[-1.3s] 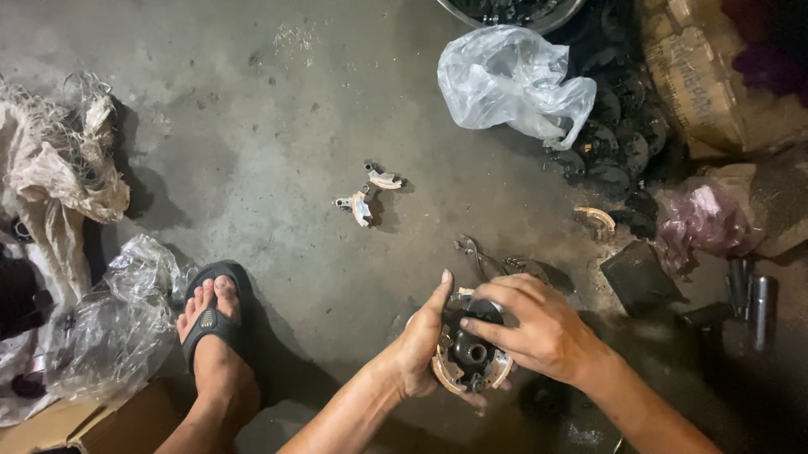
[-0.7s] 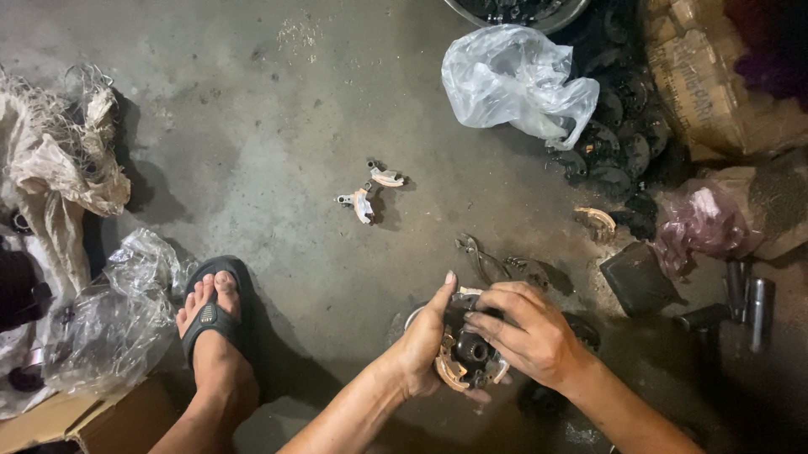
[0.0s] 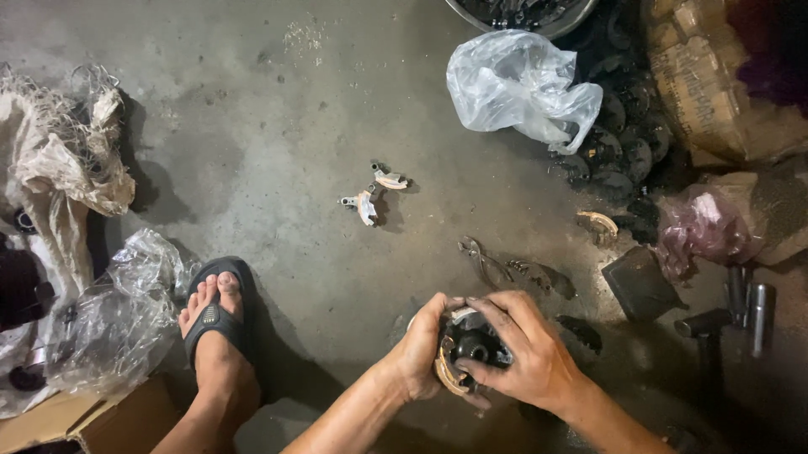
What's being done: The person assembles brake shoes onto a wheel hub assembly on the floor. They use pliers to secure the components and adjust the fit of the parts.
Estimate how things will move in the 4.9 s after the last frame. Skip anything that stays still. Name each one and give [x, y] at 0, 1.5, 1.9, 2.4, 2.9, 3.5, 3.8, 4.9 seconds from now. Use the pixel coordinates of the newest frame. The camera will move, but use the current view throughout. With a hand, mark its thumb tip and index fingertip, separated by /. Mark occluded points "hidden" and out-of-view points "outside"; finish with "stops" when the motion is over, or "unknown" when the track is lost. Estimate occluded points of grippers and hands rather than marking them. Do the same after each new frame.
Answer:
round hub assembly with brake shoes: [472, 349] [453, 341] [445, 318] [435, 251] [452, 255] stops
metal pliers: [482, 260] [482, 260] [482, 260] [482, 260] [482, 260] [492, 258] [510, 299] [510, 341]
small metal spring: hidden hidden hidden hidden hidden [465, 286] [455, 281] [497, 324]
left hand: [455, 301]/[498, 324] [405, 268]/[481, 307] [408, 243]/[469, 279] [420, 214]/[422, 220] [469, 320]/[478, 306] [467, 296]/[465, 286] [452, 285]/[454, 277] [496, 334]/[500, 292]
right hand: [464, 363]/[477, 301] [461, 391]/[476, 298] [450, 360]/[454, 279] [438, 288]/[432, 227] [531, 338]/[534, 329] [479, 281]/[496, 265] [499, 311]/[496, 305] [503, 356]/[504, 383]

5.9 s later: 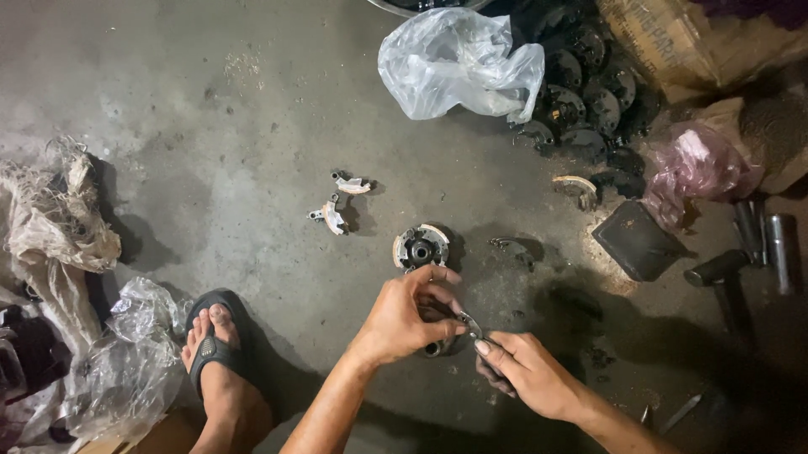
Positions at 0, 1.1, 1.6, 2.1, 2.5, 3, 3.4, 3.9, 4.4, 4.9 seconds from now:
metal pliers: [478, 335] [459, 334] [510, 318] [524, 291] [483, 290] [463, 284] [473, 262] [473, 270] [444, 268] [446, 266]
small metal spring: hidden hidden hidden [490, 298] [456, 309] [434, 295] [414, 262] hidden hidden hidden
left hand: [459, 331]/[456, 284] [442, 330]/[433, 280] [439, 301]/[438, 266] [470, 298]/[481, 290] [456, 315]/[451, 294] [427, 295]/[425, 288] [411, 267]/[410, 257] [419, 272]/[419, 261] [409, 278]/[418, 257] [407, 279]/[418, 262]
right hand: [481, 344]/[490, 373] [463, 341]/[474, 365] [514, 328]/[512, 348] [507, 300]/[509, 303] [468, 307]/[481, 307] [446, 290]/[450, 289] [456, 273]/[457, 279] [469, 276]/[473, 294] [443, 279]/[453, 279] [447, 284]/[448, 288]

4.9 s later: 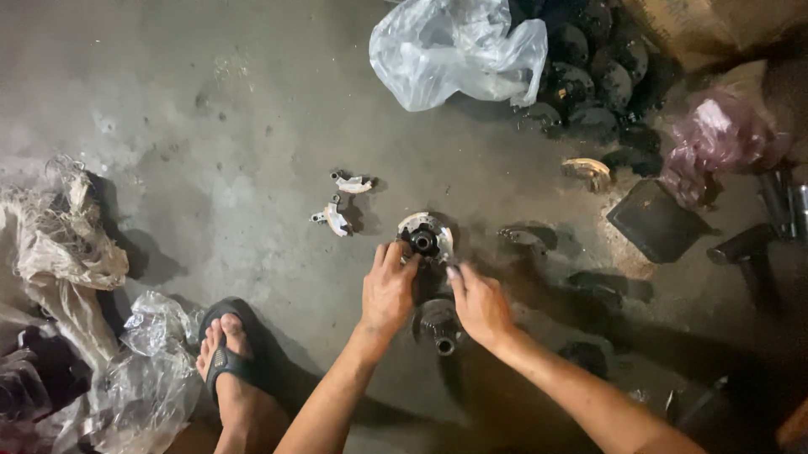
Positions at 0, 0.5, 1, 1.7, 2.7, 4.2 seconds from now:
metal pliers: [449, 259] [448, 261] [576, 282] [514, 304] [490, 325] [486, 317]
small metal spring: hidden hidden [533, 309] [453, 273] [473, 308] [471, 302]
left hand: [410, 275]/[420, 257] [411, 272]/[420, 254] [510, 328]/[521, 329] [450, 281]/[450, 264] [470, 312]/[470, 270] [470, 303]/[459, 262]
right hand: [451, 277]/[454, 281] [449, 273]/[458, 282] [566, 301]/[574, 290] [510, 320]/[505, 323] [492, 339]/[502, 352] [486, 327]/[490, 347]

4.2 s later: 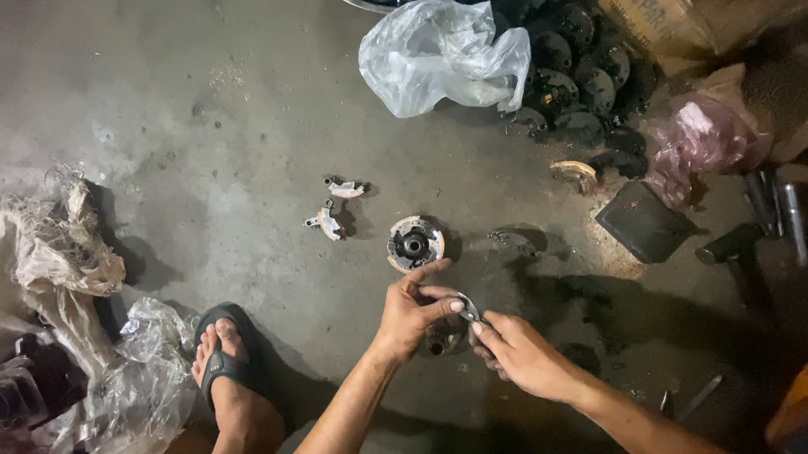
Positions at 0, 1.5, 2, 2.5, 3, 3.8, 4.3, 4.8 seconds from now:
metal pliers: [475, 318] [462, 245] [463, 222] [451, 265] [442, 267] [620, 236] [497, 303] [462, 307]
small metal spring: hidden hidden hidden hidden hidden hidden [461, 257] [448, 291]
left hand: [458, 304]/[449, 264] [411, 236]/[419, 226] [391, 273]/[389, 271] [405, 272]/[411, 260] [405, 274]/[413, 260] [528, 309]/[531, 301] [463, 270]/[463, 252] [441, 299]/[443, 283]
right hand: [474, 328]/[478, 348] [455, 253]/[449, 265] [462, 231]/[451, 232] [451, 277]/[460, 282] [438, 277]/[447, 285] [590, 251]/[582, 253] [503, 318]/[502, 330] [462, 319]/[471, 324]

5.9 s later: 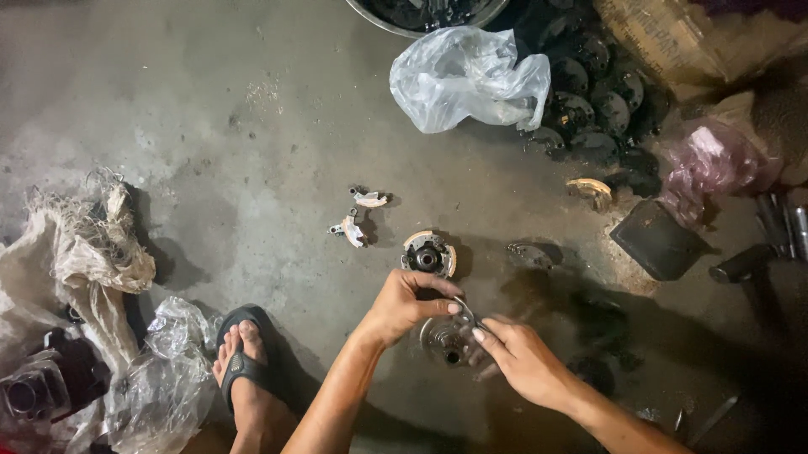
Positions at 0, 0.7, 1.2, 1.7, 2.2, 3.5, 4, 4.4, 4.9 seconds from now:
metal pliers: [472, 323] [475, 326] [476, 326] [476, 330] [475, 326] [507, 275] [489, 282] [477, 272] [486, 248]
left hand: [454, 311]/[457, 295] [457, 327]/[461, 299] [458, 323]/[465, 292] [458, 328]/[465, 300] [460, 327]/[465, 299] [457, 311]/[459, 278] [456, 313]/[455, 300] [420, 271]/[420, 263] [412, 286]/[407, 280]
right hand: [480, 331]/[468, 338] [482, 341]/[491, 356] [482, 340]/[489, 360] [483, 344]/[494, 362] [483, 342]/[490, 354] [479, 305]/[494, 300] [476, 306]/[485, 296] [456, 297]/[464, 291] [474, 261]/[467, 257]

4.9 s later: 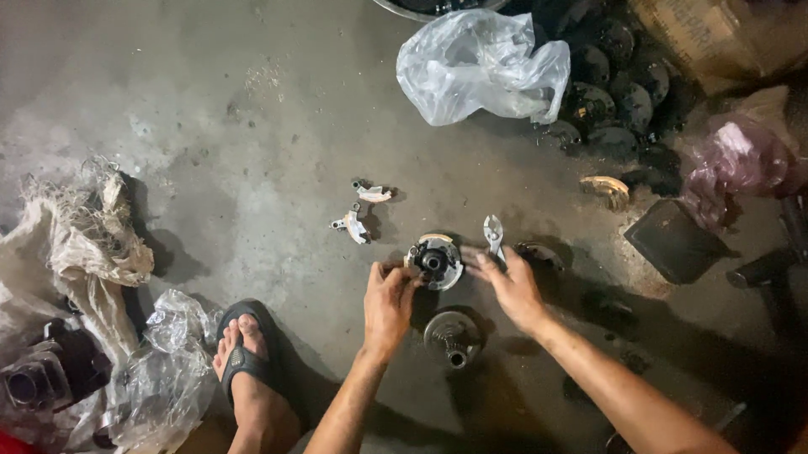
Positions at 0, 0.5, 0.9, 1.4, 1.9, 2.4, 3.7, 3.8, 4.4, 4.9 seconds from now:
round hub assembly with brake shoes: [434, 261] [441, 259] [442, 238] [444, 235] [447, 234] [446, 235] [464, 258] [464, 258] [464, 258] [437, 251]
metal pliers: [495, 242] [468, 286] [480, 252] [471, 261] [467, 252] [479, 242] [458, 295] stops
thin metal punch: [728, 417] [728, 417] [728, 417] [728, 417] [728, 417] [728, 417] [775, 419] [762, 413] [774, 425] hidden
left hand: [417, 281]/[412, 275] [427, 284]/[430, 277] [446, 266]/[445, 263] [450, 266]/[446, 259] [451, 271]/[449, 259] [452, 266]/[449, 256] [437, 262]/[438, 255] [436, 265]/[437, 257] [451, 282]/[429, 240] [451, 280]/[418, 235]
right hand: [482, 256]/[474, 250] [467, 293]/[471, 290] [477, 259]/[492, 266] [482, 258]/[487, 245] [476, 256]/[485, 261] [483, 241]/[481, 250] [745, 406]/[756, 428] [727, 398]/[734, 414] [756, 421]/outside [726, 381]/[779, 374]

